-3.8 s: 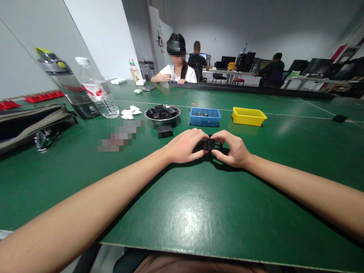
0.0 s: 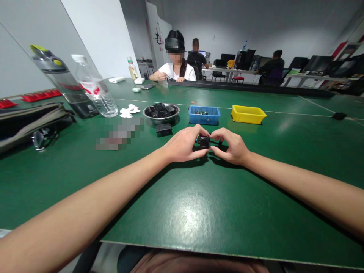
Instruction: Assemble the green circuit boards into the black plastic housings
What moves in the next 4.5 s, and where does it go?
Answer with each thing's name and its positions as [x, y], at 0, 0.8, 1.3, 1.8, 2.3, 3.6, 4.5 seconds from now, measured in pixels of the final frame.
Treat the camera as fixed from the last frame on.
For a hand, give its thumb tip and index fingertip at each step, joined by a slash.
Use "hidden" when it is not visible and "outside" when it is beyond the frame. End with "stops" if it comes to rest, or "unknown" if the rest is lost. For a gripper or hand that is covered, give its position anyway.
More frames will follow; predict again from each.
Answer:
black plastic housing: [205, 142] [205, 145] [205, 145] [209, 138] [211, 135] [213, 136] [207, 132]
left hand: [207, 150]/[206, 138] [210, 153]/[204, 144] [210, 152]/[204, 144] [209, 150]/[205, 137] [208, 144]/[205, 140] [212, 145]/[210, 137] [207, 139]/[209, 132]
right hand: [211, 149]/[210, 140] [210, 154]/[208, 142] [210, 153]/[209, 142] [213, 144]/[213, 137] [213, 134]/[214, 132] [213, 139]/[215, 131] [209, 138]/[209, 129]

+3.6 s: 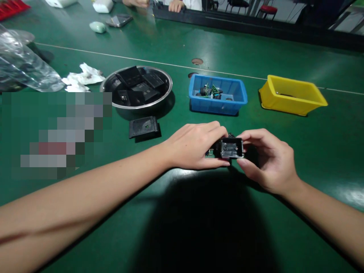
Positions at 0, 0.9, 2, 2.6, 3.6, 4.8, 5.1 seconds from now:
black plastic housing: [231, 148] [222, 140] [225, 131] [228, 132] [226, 137] [225, 141] [225, 142]
left hand: [229, 164]/[224, 142] [219, 150]/[224, 137] [223, 140]/[223, 130] [217, 145]/[225, 125] [222, 147]/[227, 130] [223, 151]/[224, 139] [221, 151]/[224, 139]
right hand: [233, 160]/[237, 142] [225, 152]/[228, 139] [225, 143]/[225, 128] [229, 143]/[229, 128] [228, 149]/[225, 131] [227, 152]/[227, 136] [229, 152]/[226, 136]

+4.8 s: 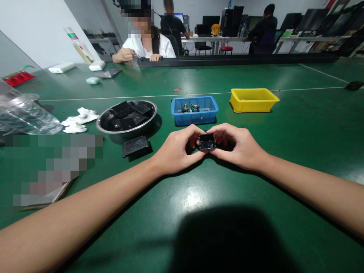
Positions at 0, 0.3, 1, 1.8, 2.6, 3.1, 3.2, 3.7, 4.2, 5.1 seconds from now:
black plastic housing: [207, 142] [207, 143] [208, 144] [206, 141] [207, 140] [208, 142] [208, 143] [208, 143] [206, 143] [202, 150]
left hand: [207, 151]/[206, 141] [206, 151]/[206, 141] [205, 152]/[206, 141] [206, 148]/[205, 135] [207, 147]/[208, 135] [207, 149]/[206, 136] [208, 149]/[206, 137] [208, 150]/[206, 138] [208, 151]/[207, 138] [205, 160]/[202, 149]

